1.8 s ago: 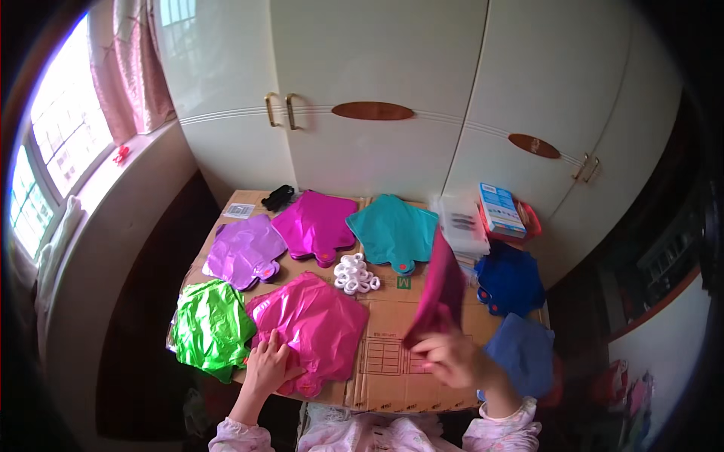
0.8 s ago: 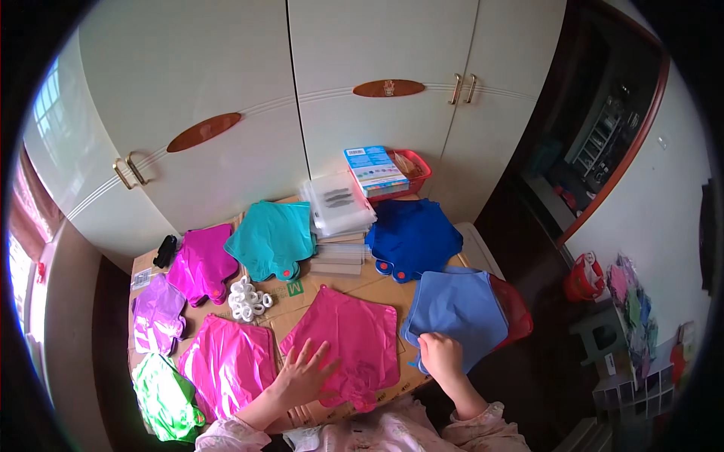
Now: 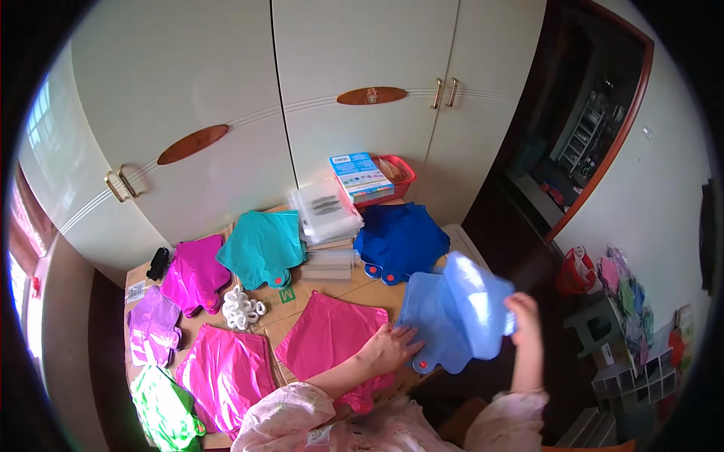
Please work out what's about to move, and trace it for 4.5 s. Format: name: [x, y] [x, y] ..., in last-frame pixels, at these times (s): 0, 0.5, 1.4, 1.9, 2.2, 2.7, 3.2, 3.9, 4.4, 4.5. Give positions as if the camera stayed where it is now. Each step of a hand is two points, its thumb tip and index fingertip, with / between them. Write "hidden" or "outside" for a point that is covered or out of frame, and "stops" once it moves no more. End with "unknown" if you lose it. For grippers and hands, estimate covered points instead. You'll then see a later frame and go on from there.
light blue foil star balloon: [477, 303] [542, 222] [403, 238] [409, 235] [410, 234] [412, 232] [414, 224] [407, 234] stops
dark blue foil star balloon: [400, 241] [400, 241] [400, 241] [376, 257] [376, 249] [380, 247] [395, 238] [367, 246] stops
left hand: [407, 354]/[422, 339] [409, 359]/[424, 340] [348, 292]/[348, 282] [371, 272]/[371, 251] [374, 273]/[375, 252] [378, 274]/[385, 264] stops
right hand: [507, 299]/[507, 298] [570, 171]/[568, 166] [377, 266]/[381, 265] [381, 256]/[386, 252] [382, 253]/[387, 252] [390, 247]/[393, 244] [419, 221]/[409, 220] [375, 260]/[373, 250] [381, 261]/[380, 245] [381, 259]/[380, 244]

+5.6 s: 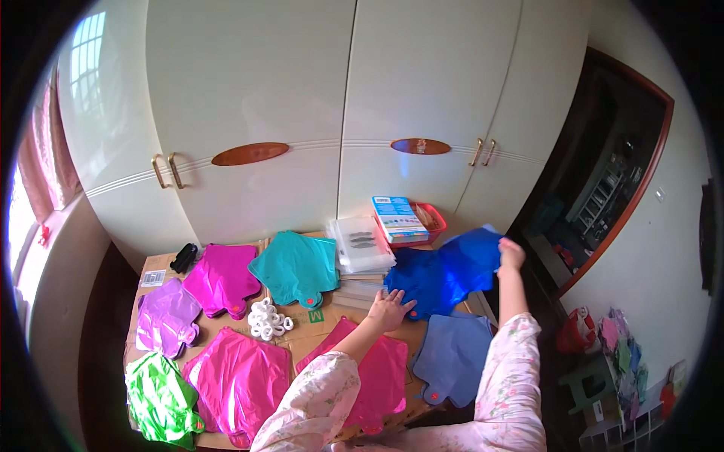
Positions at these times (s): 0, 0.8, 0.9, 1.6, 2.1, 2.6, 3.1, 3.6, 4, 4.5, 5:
light blue foil star balloon: [475, 237] [294, 261] [291, 261] [295, 260] [303, 254] [302, 256] [305, 250] [296, 234] [286, 217] [269, 187] [222, 271]
dark blue foil star balloon: [467, 264] [254, 271] [251, 271] [262, 277] [277, 268] [260, 268] [272, 263] [338, 175] [289, 207] [231, 250] [186, 290]
teal foil star balloon: [295, 267] hidden hidden hidden [294, 287] [296, 291] [294, 281] [330, 210] [330, 186] [244, 186] hidden
left hand: [403, 313]/[415, 301] [244, 305]/[249, 294] [253, 310]/[253, 300] [277, 297]/[277, 290] [279, 294]/[283, 283] [279, 289]/[286, 277] [283, 292]/[281, 288] [291, 300]/[293, 281] [294, 300]/[297, 281] [267, 291]/[260, 275] [211, 318]/[211, 314]
right hand: [498, 245]/[500, 238] [285, 303]/[289, 300] [281, 307]/[285, 300] [282, 291]/[289, 288] [291, 277]/[296, 276] [289, 286]/[296, 278] [294, 274]/[295, 274] [357, 194]/[367, 188] [370, 139]/[361, 134] [249, 216]/[235, 206] [219, 312]/[220, 308]

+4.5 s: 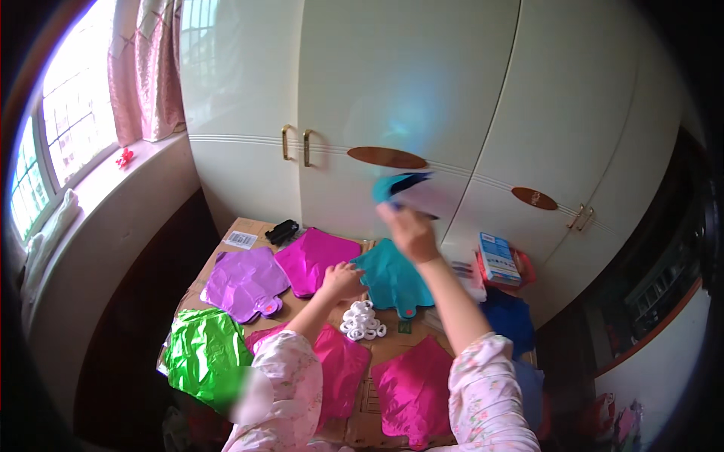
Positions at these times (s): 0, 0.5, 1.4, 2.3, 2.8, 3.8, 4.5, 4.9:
light blue foil star balloon: [421, 198] [327, 256] [344, 249] [367, 165] [269, 270] [263, 270] [240, 288] [222, 301]
dark blue foil star balloon: [346, 241] [282, 261] hidden hidden [232, 268] [229, 267] [206, 282] [188, 293]
magenta foil star balloon: [316, 259] [315, 265] [315, 275] [353, 184] hidden hidden [316, 240] hidden
lavender foil star balloon: [246, 281] [246, 281] [246, 281] [246, 281] [246, 281] [226, 288] [304, 202] hidden
left hand: [367, 290]/[363, 272] [297, 296]/[298, 292] [308, 287]/[307, 282] [300, 290]/[292, 270] [243, 309]/[239, 300] [236, 308]/[235, 304] [237, 309]/[228, 292] [221, 368]/[212, 337]
right hand: [391, 218]/[384, 204] [309, 293]/[311, 290] [325, 264]/[327, 267] [370, 188]/[372, 182] [254, 305]/[259, 305] [255, 303]/[257, 300] [310, 191]/[315, 192] [218, 348]/[219, 348]

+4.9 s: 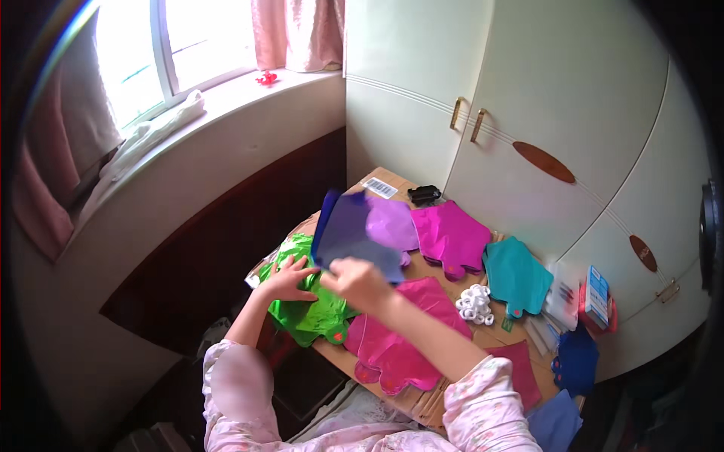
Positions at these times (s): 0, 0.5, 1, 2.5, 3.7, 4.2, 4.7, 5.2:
light blue foil star balloon: [355, 237] [324, 282] [321, 280] [558, 382] [492, 385] [473, 392] [465, 404] [466, 406]
dark blue foil star balloon: [326, 217] [275, 277] [274, 276] hidden hidden hidden hidden hidden
green foil star balloon: [308, 296] [287, 332] [291, 323] hidden hidden hidden hidden hidden
left hand: [314, 301]/[318, 269] [306, 291]/[310, 276] [263, 314]/[264, 311] outside [444, 389]/[452, 363] [438, 441]/[441, 442] [433, 444]/[431, 450] [433, 436]/[433, 450]
right hand: [335, 280]/[337, 281] [317, 338]/[321, 338] [315, 325]/[315, 319] [523, 418]/[528, 417] [516, 399]/[530, 388] [504, 388]/[520, 369] [507, 369]/[511, 358] [503, 354]/[502, 358]

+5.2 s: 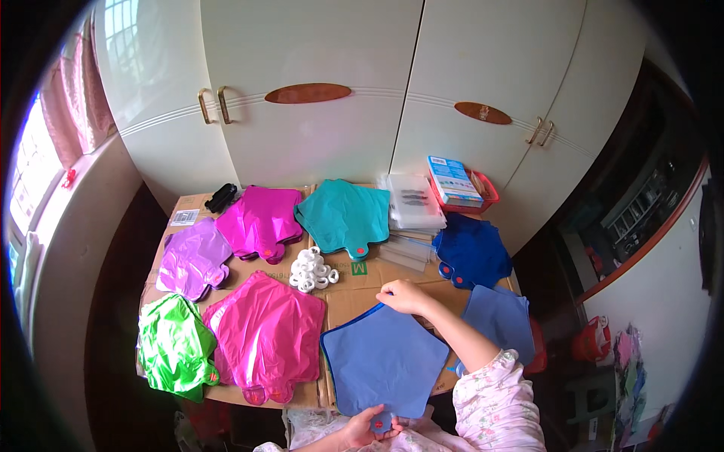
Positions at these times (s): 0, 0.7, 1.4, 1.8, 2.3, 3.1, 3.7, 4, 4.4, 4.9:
light blue foil star balloon: [384, 362] [386, 365] [384, 363] [386, 361] [387, 349] [379, 322] [379, 325] [379, 326] [383, 327] [391, 327]
left hand: [378, 404]/[392, 414] [379, 399]/[403, 415] [373, 395]/[396, 409] [383, 402]/[393, 410] [392, 394]/[400, 403] [390, 367]/[395, 374] [358, 360]/[367, 361] [346, 326]/[341, 317] [343, 321]/[330, 321] [369, 322]/[358, 321]
right hand: [378, 296]/[384, 298] [386, 302]/[392, 303] [385, 301]/[388, 303] [385, 297]/[389, 296] [383, 283]/[385, 281] [367, 316]/[368, 297] [365, 318]/[363, 289] stops

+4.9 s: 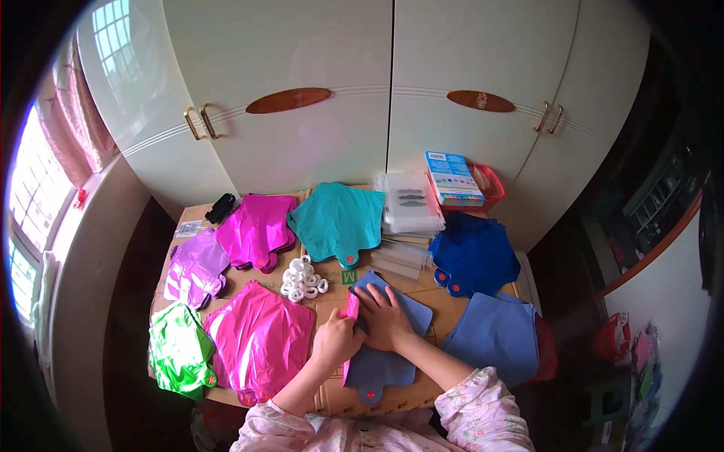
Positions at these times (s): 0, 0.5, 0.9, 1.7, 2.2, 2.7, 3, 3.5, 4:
pink foil star balloon: [352, 316] hidden hidden [357, 330] [359, 338] stops
left hand: [359, 331]/[350, 329] [340, 339]/[326, 338] [351, 336]/[343, 335] [369, 338]/[363, 329] [351, 336]/[351, 312] [353, 340]/[356, 312] [354, 340]/[357, 310] [354, 343]/[356, 310] [352, 327]/[352, 294]
right hand: [357, 331]/[356, 297] [356, 330]/[355, 307] [357, 328]/[352, 299] [369, 313]/[371, 305] [372, 312]/[374, 309] [372, 313]/[375, 311] [373, 314]/[375, 304] [367, 347]/[368, 317] [368, 356]/[368, 317]

